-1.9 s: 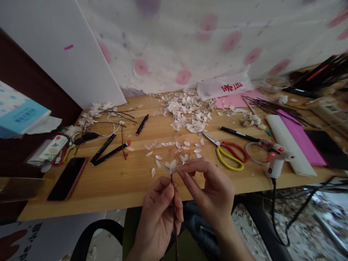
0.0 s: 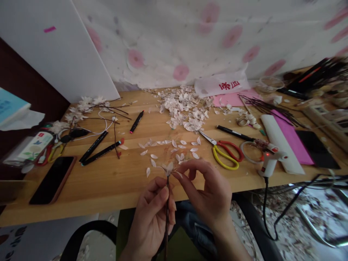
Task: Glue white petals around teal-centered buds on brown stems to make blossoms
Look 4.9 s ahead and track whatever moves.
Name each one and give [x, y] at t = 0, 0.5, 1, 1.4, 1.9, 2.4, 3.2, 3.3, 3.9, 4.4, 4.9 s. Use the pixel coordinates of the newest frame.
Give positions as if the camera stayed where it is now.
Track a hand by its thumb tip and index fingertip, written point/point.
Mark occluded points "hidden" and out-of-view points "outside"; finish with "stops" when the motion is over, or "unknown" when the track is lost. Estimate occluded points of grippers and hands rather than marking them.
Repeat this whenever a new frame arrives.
white blossom with teal center on brown stem: [169, 172] [170, 175] [178, 196] [177, 198] [178, 197] [179, 187] [170, 171] [166, 170] [158, 168] [162, 173] [159, 172]
left hand: [169, 189]/[167, 186] [173, 190]/[173, 192] [179, 197]/[183, 200] [176, 193]/[179, 204] [179, 194]/[182, 201] [180, 194]/[179, 200] [173, 185]/[174, 187] [170, 181]/[168, 182] [166, 180]/[164, 180] [166, 185]/[171, 183] [164, 182]/[164, 182]
right hand: [178, 171]/[181, 170] [169, 185]/[173, 181] [171, 202]/[185, 207] [170, 207]/[177, 205] [171, 202]/[182, 206] [171, 197]/[187, 202] [183, 179]/[185, 180] [196, 176]/[197, 180] [202, 192]/[192, 196] [171, 180]/[163, 176] [189, 167]/[194, 170]

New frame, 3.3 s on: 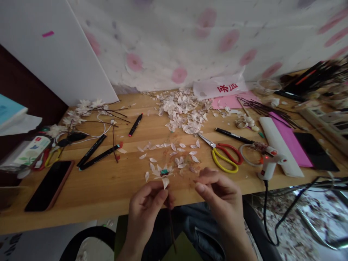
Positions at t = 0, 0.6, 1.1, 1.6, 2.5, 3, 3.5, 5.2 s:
white blossom with teal center on brown stem: [165, 175] [157, 173] [161, 178] [158, 178] [161, 177] [172, 172] [174, 169] [189, 187]
white hot glue gun with red pattern: [270, 159] [270, 159] [270, 159] [270, 159] [270, 159] [270, 159] [270, 159] [253, 241]
left hand: [168, 187]/[167, 187] [165, 186]/[162, 185] [165, 191]/[170, 189] [163, 189]/[163, 188] [167, 189]/[164, 187] [176, 183]/[175, 184] [176, 177]/[177, 180] [180, 204]/[183, 197]
right hand: [195, 182]/[196, 186] [201, 200]/[191, 204] [170, 185]/[161, 181] [188, 171]/[193, 175] [190, 170]/[186, 172] outside/[339, 217] unknown

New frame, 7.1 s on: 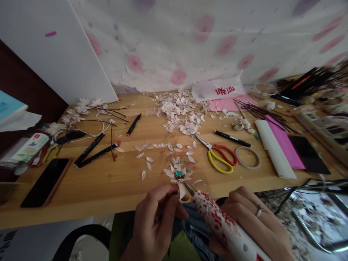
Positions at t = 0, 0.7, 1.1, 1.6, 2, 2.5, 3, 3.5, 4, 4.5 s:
white blossom with teal center on brown stem: [179, 178] [178, 178] [176, 175] [171, 170] [168, 166] [165, 164] [172, 162] [170, 166] [172, 167] [174, 173]
white hot glue gun with red pattern: [226, 226] hidden hidden [268, 215] [295, 175] [283, 159] [280, 158] stops
left hand: [174, 197]/[180, 190] [171, 197]/[176, 188] [171, 192]/[174, 182] [167, 185]/[167, 177] [164, 181]/[166, 173] [163, 177]/[162, 170] [169, 176]/[170, 169] [167, 178]/[169, 171] [169, 181]/[170, 175] [168, 185]/[170, 188]

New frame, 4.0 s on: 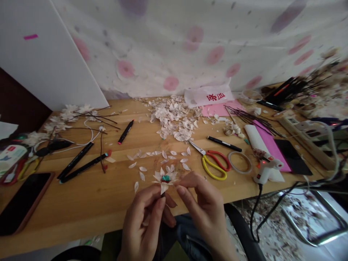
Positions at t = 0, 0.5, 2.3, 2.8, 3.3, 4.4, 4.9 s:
white blossom with teal center on brown stem: [165, 181] [168, 187] hidden hidden [149, 179] [161, 190] [165, 194]
left hand: [163, 197]/[163, 190] [162, 201]/[164, 205] unknown
right hand: [177, 185]/[176, 193] [202, 180]/[198, 192] unknown

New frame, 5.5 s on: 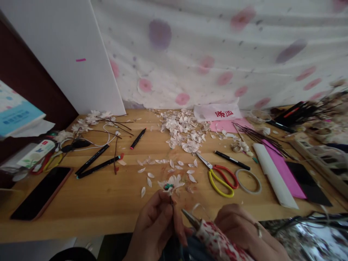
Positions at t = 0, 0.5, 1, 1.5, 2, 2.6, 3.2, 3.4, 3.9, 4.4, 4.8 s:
white blossom with teal center on brown stem: [171, 188] [171, 189] [171, 191] [171, 192] [170, 191] [154, 184] [147, 182] [146, 182] [142, 180] [129, 184] [127, 185]
white hot glue gun with red pattern: [220, 243] [217, 240] [216, 243] [217, 245] [215, 242] [230, 217] [289, 193] [282, 187] [279, 187] stops
left hand: [171, 202]/[174, 205] [170, 206]/[171, 209] [169, 209]/[172, 212] [169, 210]/[171, 215] [168, 206]/[171, 211] [155, 197]/[155, 198] [150, 193]/[146, 192] [151, 194]/[146, 192] [147, 193]/[142, 190] [133, 196]/[130, 194] [132, 197]/[129, 195]
right hand: [221, 241]/[213, 245] [204, 236]/[216, 248] [216, 212]/[219, 250] [211, 221]/[219, 250] [200, 260]/[215, 246] [211, 215]/[217, 212] [272, 189]/[276, 195] [267, 186]/[274, 187] [291, 201]/[295, 206] [198, 180]/[196, 186] [174, 181]/[176, 182]

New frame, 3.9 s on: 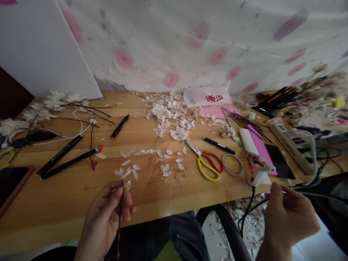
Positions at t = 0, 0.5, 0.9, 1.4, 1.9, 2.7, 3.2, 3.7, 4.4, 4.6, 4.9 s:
white blossom with teal center on brown stem: [123, 176] [107, 183] [103, 184] [99, 182] [101, 181] [96, 184] [95, 182] [103, 177] [104, 176] stops
left hand: [129, 191]/[125, 187] [112, 197]/[110, 192] [110, 199]/[108, 195] [106, 191]/[105, 191] [105, 193]/[105, 192] [102, 193]/[102, 193] [100, 190]/[101, 190] [107, 184]/[105, 185] [106, 184]/[106, 185] stops
right hand: [270, 180]/[270, 183] [187, 168]/[185, 174] [163, 170]/[164, 171] [174, 168]/[174, 171] [173, 172]/[168, 168] [161, 169]/[159, 171] [165, 158]/[168, 158] [162, 161]/[163, 161] [160, 160]/[157, 161] [152, 160]/[147, 158] [138, 165]/[134, 170]

